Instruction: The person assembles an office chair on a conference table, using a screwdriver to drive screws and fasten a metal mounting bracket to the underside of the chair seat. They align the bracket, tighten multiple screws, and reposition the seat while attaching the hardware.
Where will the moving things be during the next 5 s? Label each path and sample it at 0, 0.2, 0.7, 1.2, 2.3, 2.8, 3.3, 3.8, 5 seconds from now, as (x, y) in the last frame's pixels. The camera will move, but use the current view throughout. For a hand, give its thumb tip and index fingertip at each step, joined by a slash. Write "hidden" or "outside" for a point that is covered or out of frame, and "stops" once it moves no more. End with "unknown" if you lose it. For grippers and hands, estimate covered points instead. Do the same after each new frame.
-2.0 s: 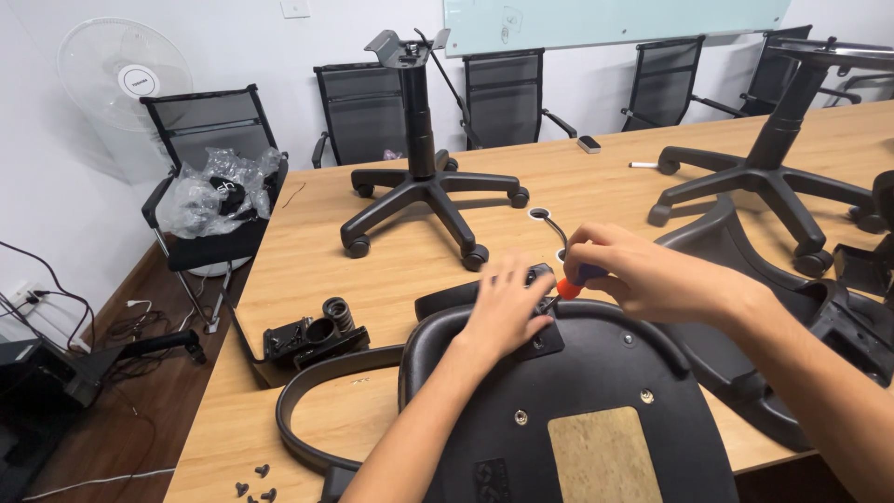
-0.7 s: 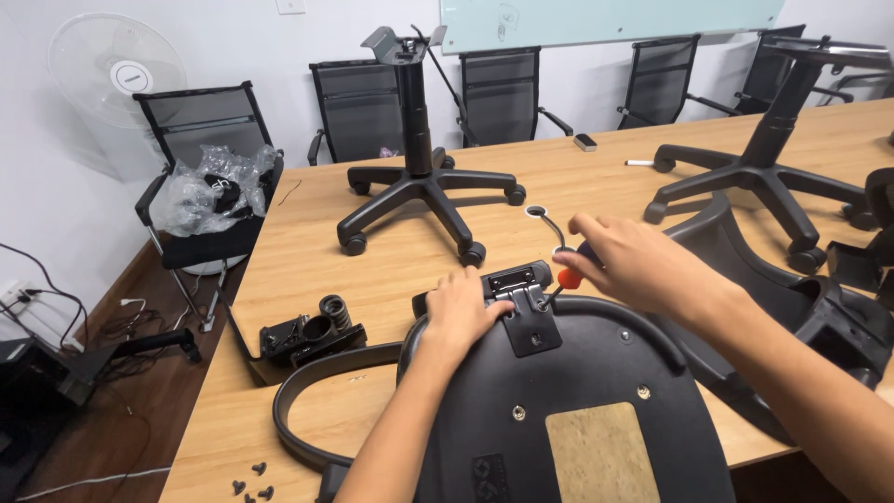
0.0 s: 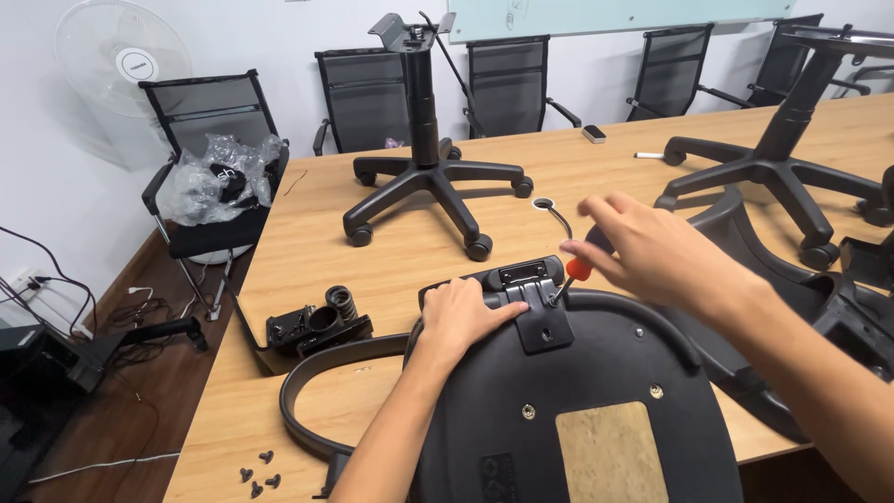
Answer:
orange and blue screwdriver: (580, 267) (579, 264) (574, 266) (571, 271) (574, 267) (573, 268) (575, 259) (564, 249) (506, 243)
black chair seat: (573, 414) (572, 414) (572, 413) (571, 412) (570, 412) (570, 413) (572, 413) (570, 411) (532, 404)
small black screw: (549, 303) (549, 303) (549, 303) (549, 303) (549, 303) (549, 303) (549, 303) (532, 297) (463, 276)
left hand: (527, 312)/(471, 307) (527, 311)/(472, 308) (527, 311)/(471, 307) (527, 311)/(471, 308) (524, 311)/(468, 310) (525, 311)/(470, 310) (526, 312)/(471, 309) (521, 310)/(474, 306) (463, 278)/(454, 278)
right hand: (570, 249)/(588, 216) (581, 250)/(587, 229) (560, 234)/(597, 240) (568, 272)/(579, 258) (573, 259)/(580, 238) (562, 255)/(575, 223) (579, 244)/(578, 202) (578, 230)/(587, 196) (532, 226)/(542, 201)

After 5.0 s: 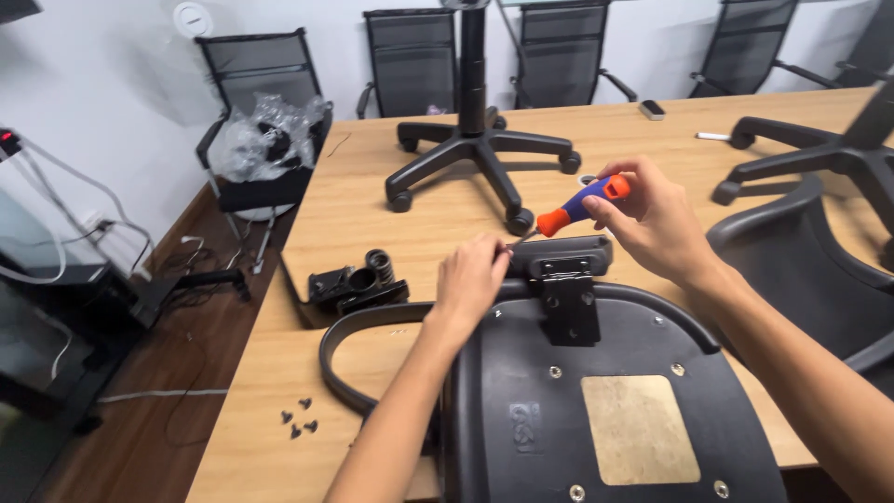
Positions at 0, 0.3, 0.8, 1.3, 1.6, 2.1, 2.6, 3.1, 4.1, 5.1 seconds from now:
orange and blue screwdriver: (559, 218) (457, 232) (301, 327) (292, 346) (303, 344) (320, 347) (327, 340) (338, 329) (604, 272) (636, 275)
black chair seat: (603, 405) (603, 405) (603, 405) (603, 405) (603, 405) (603, 405) (603, 405) (603, 405) (603, 405) (626, 436)
black armrest with metal bracket: (548, 260) (548, 260) (548, 260) (548, 260) (548, 260) (548, 260) (548, 260) (548, 260) (548, 260) (568, 257)
small black screw: (506, 250) (415, 269) (293, 364) (297, 382) (297, 383) hidden hidden hidden hidden hidden
left hand: (507, 252)/(498, 251) (413, 265)/(406, 265) (284, 366)/(277, 365) (291, 389)/(283, 389) (295, 387)/(286, 380) (345, 425)/(339, 412) (314, 397)/(308, 393) (325, 382)/(317, 381) (547, 253)/(540, 255) (532, 297)/(507, 285)
right hand: (590, 202)/(603, 176) (487, 220)/(499, 197) (318, 313)/(330, 290) (301, 325)/(306, 309) (312, 324)/(316, 309) (327, 322)/(330, 309) (336, 317)/(339, 306) (350, 308)/(353, 294) (618, 297)/(626, 273) (609, 305)/(627, 301)

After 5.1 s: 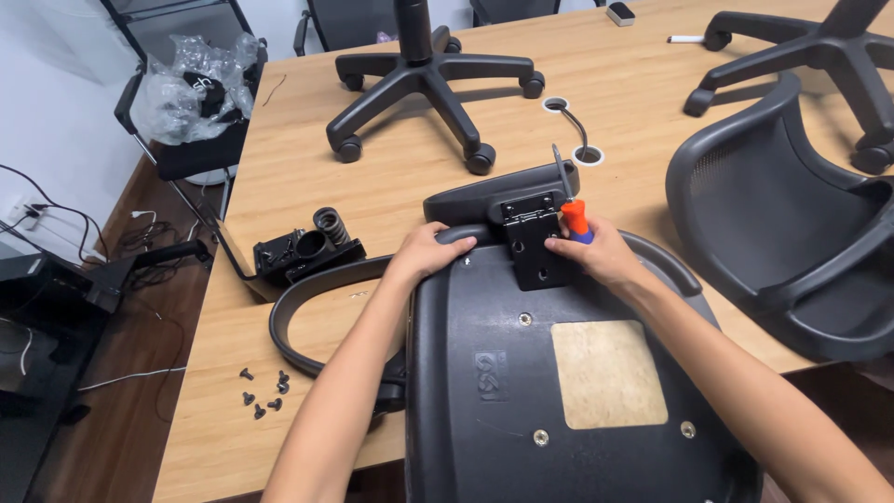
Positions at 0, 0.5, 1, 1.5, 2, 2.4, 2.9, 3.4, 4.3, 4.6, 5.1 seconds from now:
orange and blue screwdriver: (573, 210) (606, 180) (635, 180) (680, 174) (645, 254) (631, 283) (717, 210) (662, 219) (639, 219) (599, 230) (581, 259)
black chair seat: (576, 370) (580, 355) (576, 327) (574, 317) (600, 367) stops
black armrest with metal bracket: (508, 197) (518, 185) (526, 170) (553, 165) (555, 212) (563, 237) (579, 213) (569, 203) (545, 202) (517, 204) (514, 206)
left hand: (473, 244)/(448, 234) (494, 234)/(461, 222) (490, 211)/(478, 188) (483, 218)/(457, 200) (471, 207)/(500, 194) (558, 298)/(556, 237) (581, 301)/(581, 186) (546, 221)/(523, 196) (531, 206)/(546, 203) (523, 205)/(523, 202) (522, 213)/(519, 202)
right hand: (547, 244)/(567, 237) (564, 205)/(587, 202) (584, 206)/(610, 204) (618, 196)/(646, 196) (588, 273)/(617, 281) (588, 304)/(615, 311) (647, 237)/(679, 237) (611, 239)/(633, 243) (596, 232)/(614, 235) (582, 244)/(587, 230) (576, 275)/(588, 260)

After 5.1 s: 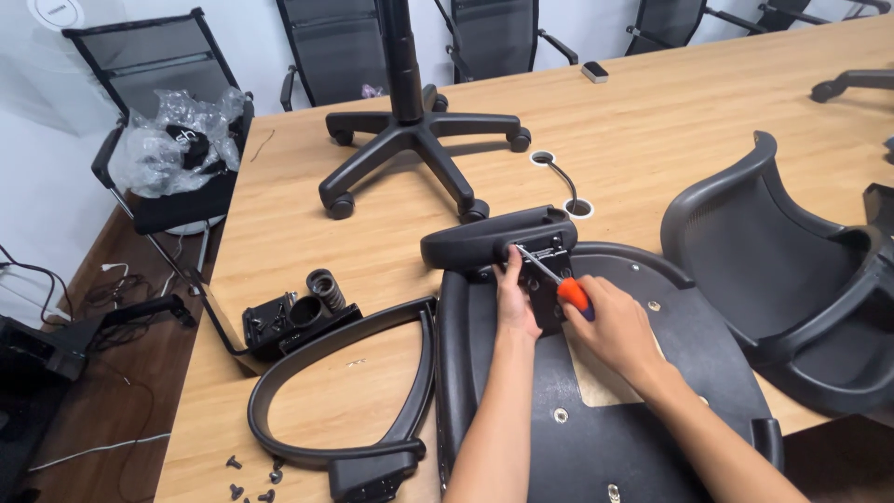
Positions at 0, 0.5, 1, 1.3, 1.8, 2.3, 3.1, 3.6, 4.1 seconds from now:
orange and blue screwdriver: (570, 291) (576, 296) (577, 274) (573, 267) (568, 265) (562, 263) (554, 261) stops
right hand: (566, 307)/(576, 292) (585, 322)/(587, 291) (589, 297)/(591, 268) (578, 283)/(579, 261) (570, 270)/(581, 260) (566, 258)/(592, 277) (571, 281)/(575, 267) (573, 283)/(561, 264) (557, 269)/(586, 249)

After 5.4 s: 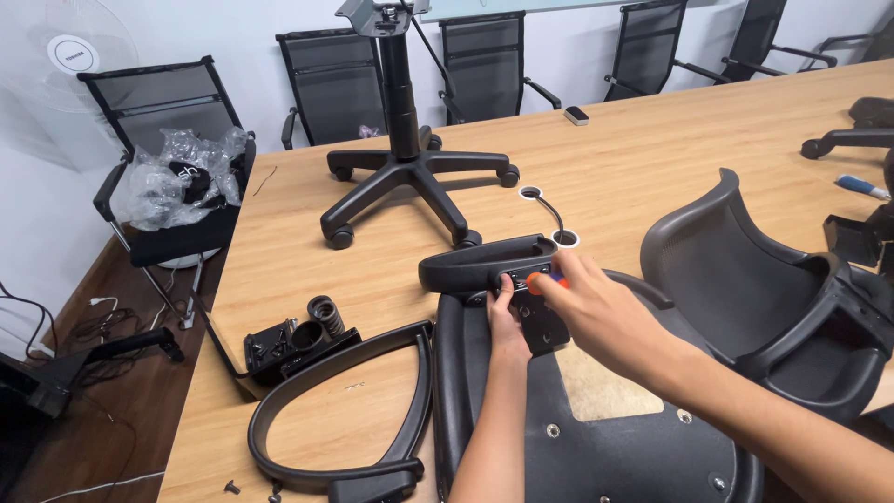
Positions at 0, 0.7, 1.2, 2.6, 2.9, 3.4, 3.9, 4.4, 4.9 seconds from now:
right hand: (568, 309)/(540, 280) (548, 302)/(562, 284) (584, 308)/(544, 284) (556, 303)/(549, 275) (545, 325)/(535, 291) (535, 272)/(555, 252) (556, 318)/(514, 277) (555, 270)/(578, 254) (543, 301)/(532, 273)

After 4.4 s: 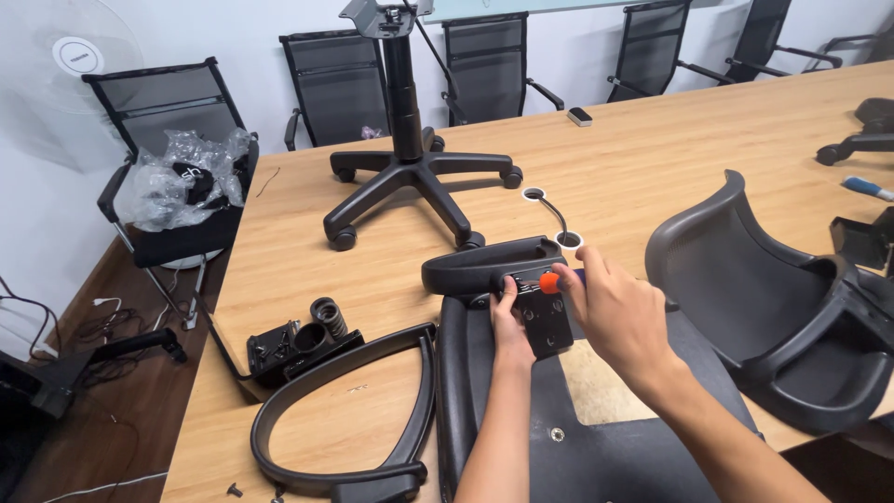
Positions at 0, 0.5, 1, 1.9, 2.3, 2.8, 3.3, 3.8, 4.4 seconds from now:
orange and blue screwdriver: (550, 282) (543, 280) (552, 283) (549, 303) (555, 298) (556, 289) (556, 296) (543, 303) (549, 296)
right hand: (560, 271)/(582, 255) (547, 302)/(537, 274) (554, 288)/(561, 253) (584, 353)/(564, 341) (553, 318)/(590, 288) (574, 319)/(571, 299) (569, 315)/(575, 295) (561, 357)/(554, 335) (580, 345)/(557, 321)

